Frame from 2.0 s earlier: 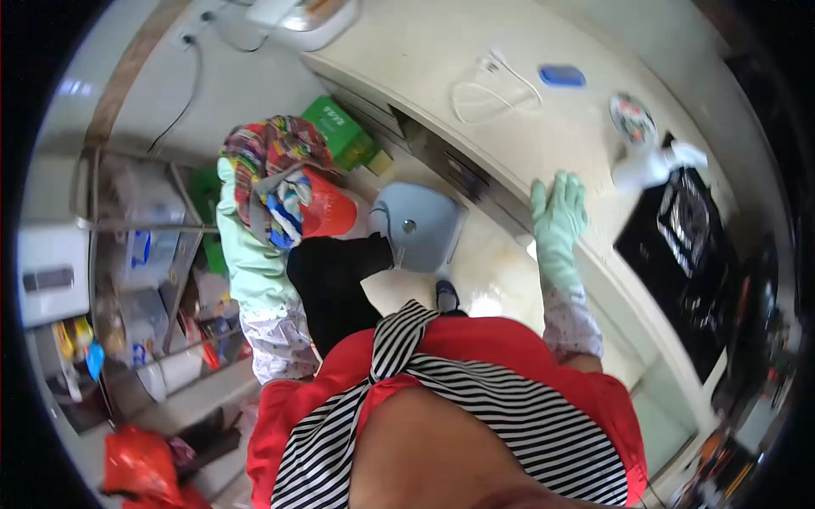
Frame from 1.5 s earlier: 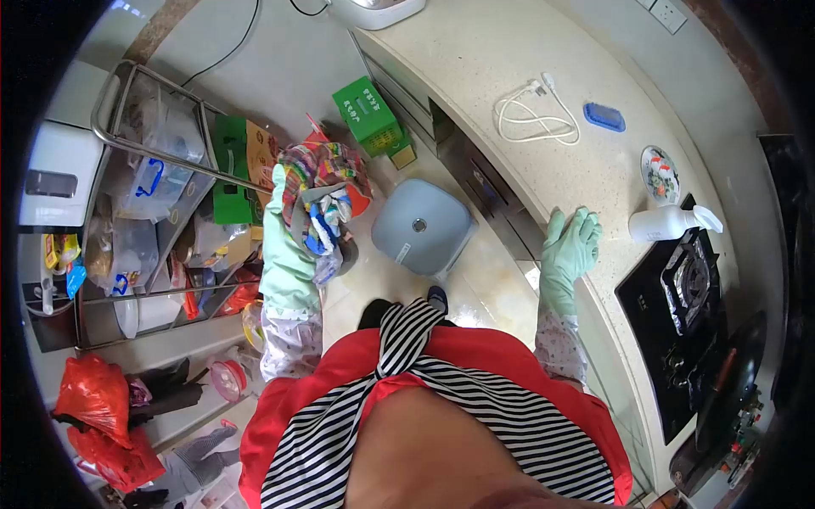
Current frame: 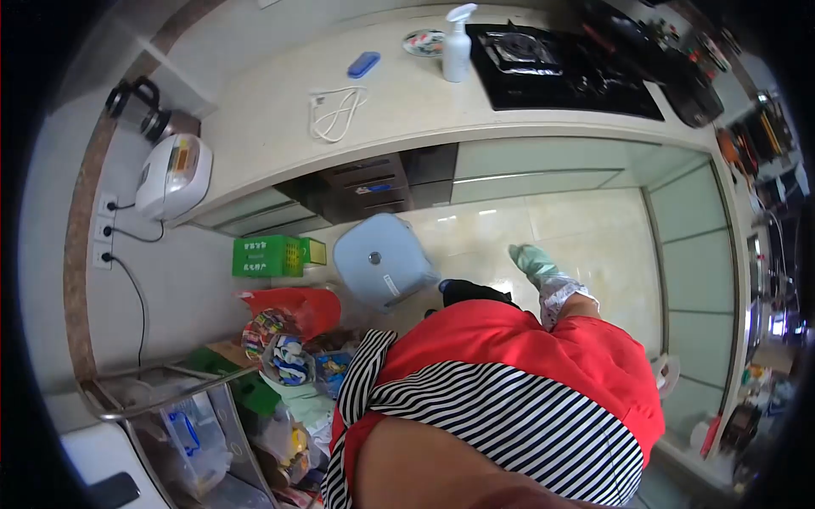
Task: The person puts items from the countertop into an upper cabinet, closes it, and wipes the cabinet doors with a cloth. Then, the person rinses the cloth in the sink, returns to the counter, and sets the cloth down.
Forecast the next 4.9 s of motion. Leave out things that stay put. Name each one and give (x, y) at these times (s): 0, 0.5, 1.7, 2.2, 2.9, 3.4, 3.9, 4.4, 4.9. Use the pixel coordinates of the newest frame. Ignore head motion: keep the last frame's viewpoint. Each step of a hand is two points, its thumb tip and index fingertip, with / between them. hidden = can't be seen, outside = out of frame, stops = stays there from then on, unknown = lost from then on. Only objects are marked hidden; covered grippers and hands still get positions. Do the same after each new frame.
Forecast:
multicolored plaid cloth: (275, 344) (308, 256) (696, 252) (732, 257) (748, 262) (765, 261) (759, 268) stops
left hand: (259, 334)/(266, 314) (324, 270)/(305, 252) (711, 234)/(702, 236) (743, 245)/(744, 244) (750, 256)/(746, 268) (766, 256)/(762, 258) (763, 263)/(758, 266) (758, 266)/(755, 266) (758, 273)/(755, 263)
right hand: (510, 244)/(516, 253) (553, 266)/(548, 291) (713, 257)/(695, 237) (737, 266)/(733, 263) (759, 261)/(755, 259) (771, 269)/(766, 271) (774, 298)/(772, 302) (773, 294)/(775, 295) (760, 273)/(755, 269)

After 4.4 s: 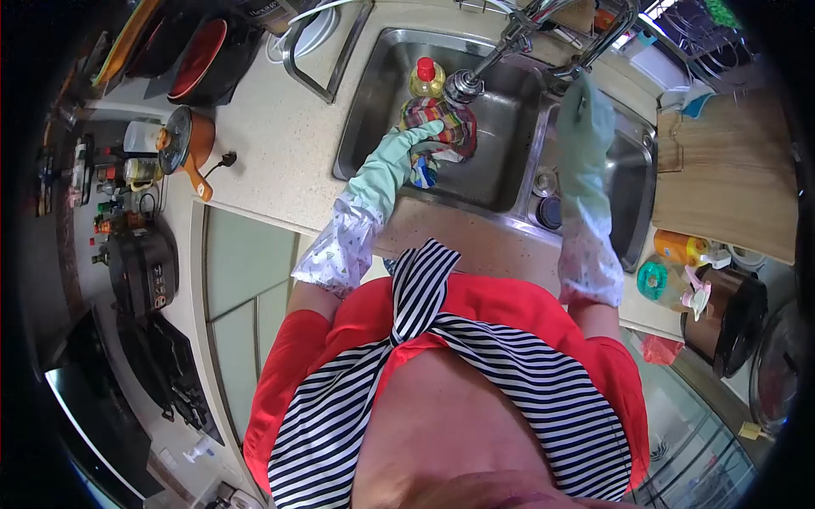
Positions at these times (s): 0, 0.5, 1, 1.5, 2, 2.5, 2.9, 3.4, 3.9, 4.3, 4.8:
multicolored plaid cloth: (439, 132) (439, 147) (482, 168) (495, 301) (283, 342) (244, 395) (256, 416) (255, 406) (282, 447) (338, 479) (381, 487)
left hand: (438, 127)/(439, 124) (453, 142)/(431, 123) (480, 171)/(489, 166) (511, 331)/(521, 312) (298, 398)/(284, 354) (257, 407)/(257, 392) (260, 417)/(262, 409) (257, 410)/(263, 399) (281, 452)/(289, 438) (338, 482)/(349, 467) (386, 494)/(388, 470)
right hand: (563, 90)/(572, 80) (464, 123)/(447, 129) (490, 157)/(490, 159) (525, 271)/(511, 242) (288, 305)/(276, 281) (240, 384)/(237, 351) (254, 373)/(263, 341) (304, 407)/(315, 377) outside/(575, 481) outside/(699, 501) (701, 503)/(706, 488)

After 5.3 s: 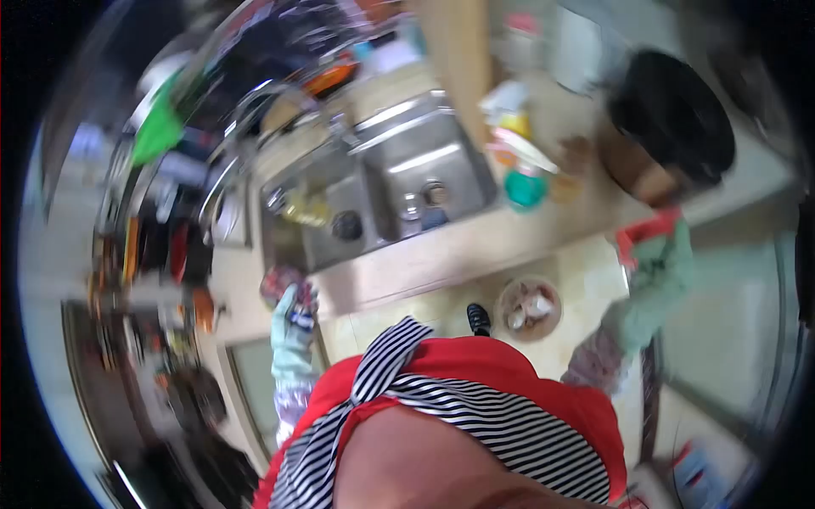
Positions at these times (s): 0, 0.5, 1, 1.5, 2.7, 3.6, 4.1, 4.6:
multicolored plaid cloth: (288, 289) (285, 386) (321, 388) (352, 425) (342, 498) (349, 507) outside (322, 506)
white spray bottle: (254, 501) (254, 501) (254, 501) (254, 501) (254, 501) (254, 471) stops
left hand: (292, 289)/(301, 284) (287, 382)/(292, 376) (316, 382)/(319, 380) (344, 422)/(348, 420) (338, 496)/(340, 493) outside/(351, 507) outside/(336, 508) (317, 504)/(321, 502)
right hand: (665, 247)/(670, 219) (357, 150)/(343, 111) (240, 207)/(231, 201) (213, 309)/(208, 308) (255, 475)/(239, 461) (252, 478)/(245, 472) (250, 471)/(241, 468) (251, 473)/(245, 474)

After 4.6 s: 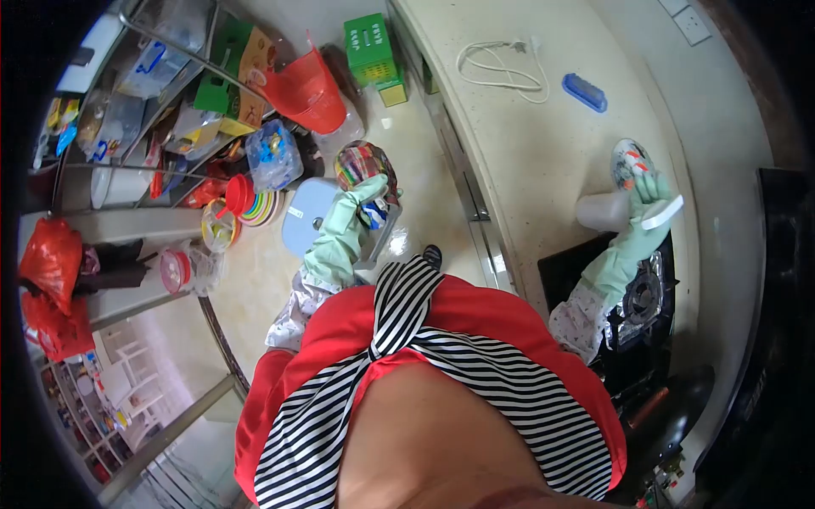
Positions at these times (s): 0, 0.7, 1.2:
multicolored plaid cloth: (367, 176) (422, 30) (494, 4)
white spray bottle: (620, 211) (599, 212) (601, 174)
left hand: (380, 180)/(384, 176) (436, 41)/(435, 39) (502, 12)/(500, 14)
right hand: (638, 192)/(659, 176) (623, 186)/(644, 170) (625, 154)/(651, 157)

